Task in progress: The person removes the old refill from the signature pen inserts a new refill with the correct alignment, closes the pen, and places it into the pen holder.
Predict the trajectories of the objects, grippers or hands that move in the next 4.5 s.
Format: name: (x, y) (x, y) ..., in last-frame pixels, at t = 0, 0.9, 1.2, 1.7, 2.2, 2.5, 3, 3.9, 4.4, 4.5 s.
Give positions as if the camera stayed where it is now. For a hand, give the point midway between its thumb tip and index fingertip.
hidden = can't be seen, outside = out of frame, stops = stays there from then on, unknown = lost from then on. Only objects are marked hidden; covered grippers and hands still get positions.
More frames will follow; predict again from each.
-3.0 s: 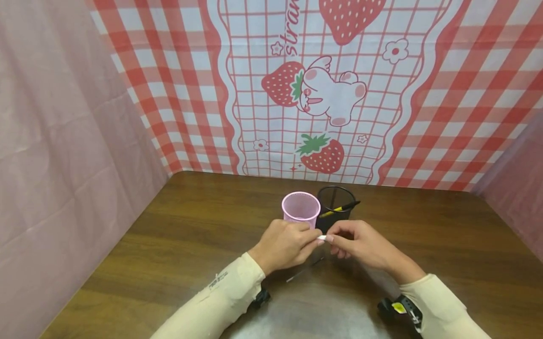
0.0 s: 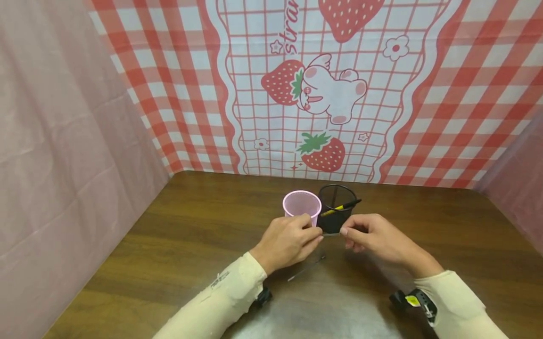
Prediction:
black pen front section: hidden hidden hidden (365, 244) hidden hidden hidden hidden hidden (361, 260)
right hand: (346, 235) (351, 229) (352, 227) (352, 230) (351, 243) (352, 249) (350, 251) (349, 250) (343, 231) (343, 229)

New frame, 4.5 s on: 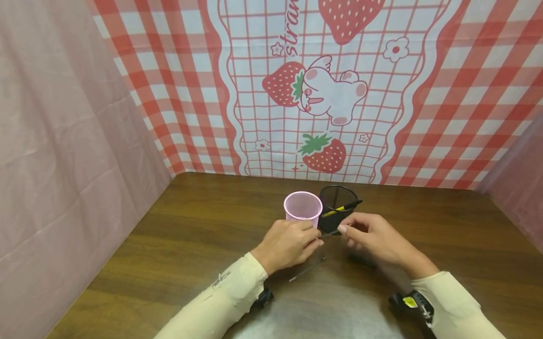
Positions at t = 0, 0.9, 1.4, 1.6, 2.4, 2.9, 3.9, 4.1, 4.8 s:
thin clear pen refill: (326, 234) (329, 233) (331, 232) (332, 230) (336, 226) (337, 226) (331, 241) (331, 243) (318, 258)
right hand: (344, 230) (345, 232) (349, 229) (351, 227) (360, 219) (361, 219) (349, 233) (347, 235) (335, 246)

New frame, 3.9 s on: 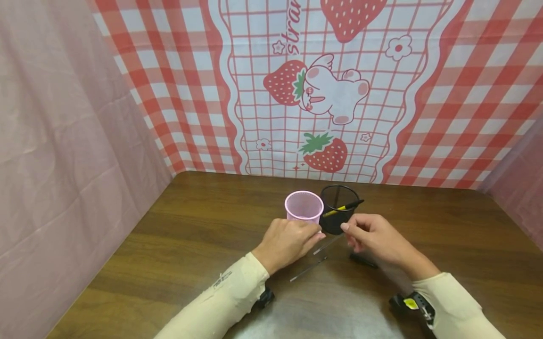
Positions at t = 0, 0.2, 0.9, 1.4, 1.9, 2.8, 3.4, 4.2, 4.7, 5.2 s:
thin clear pen refill: (333, 241) (332, 243) (319, 257) (318, 263) (315, 267) (318, 275) stops
right hand: (350, 233) (348, 235) (336, 246) (332, 253) (331, 260) (332, 253) (328, 232) (317, 211) (309, 215) (308, 219)

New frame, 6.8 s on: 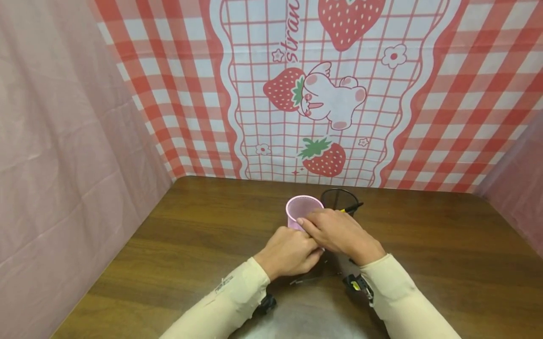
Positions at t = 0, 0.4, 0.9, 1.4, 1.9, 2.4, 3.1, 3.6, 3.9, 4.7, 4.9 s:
thin black-ink pen refill: hidden hidden hidden hidden hidden (318, 212) (324, 216) (330, 215) (330, 215) (333, 211) (334, 211)
right hand: (307, 226) (309, 227) (309, 225) (310, 224) (314, 223) (321, 218) (331, 217) (336, 221) (337, 219) (347, 213) (351, 211)

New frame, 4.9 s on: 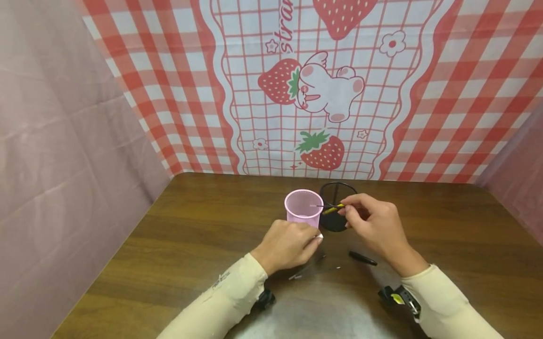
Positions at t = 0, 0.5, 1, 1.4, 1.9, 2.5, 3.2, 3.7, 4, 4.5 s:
white pen barrel: (320, 236) (318, 231) (310, 231) (309, 232) (310, 232) (312, 234) (315, 234) (318, 231) (319, 231) hidden
thin black-ink pen refill: (332, 206) (339, 211) (340, 213) (339, 217) (340, 218) (337, 221) (330, 226) (329, 228) hidden hidden
left hand: (320, 239) (320, 234) (317, 229) (317, 230) (318, 230) (321, 231) stops
right hand: (349, 206) (356, 202) (359, 203) (358, 205) (358, 206) (351, 211) (340, 219) (337, 220) (334, 222) (331, 225)

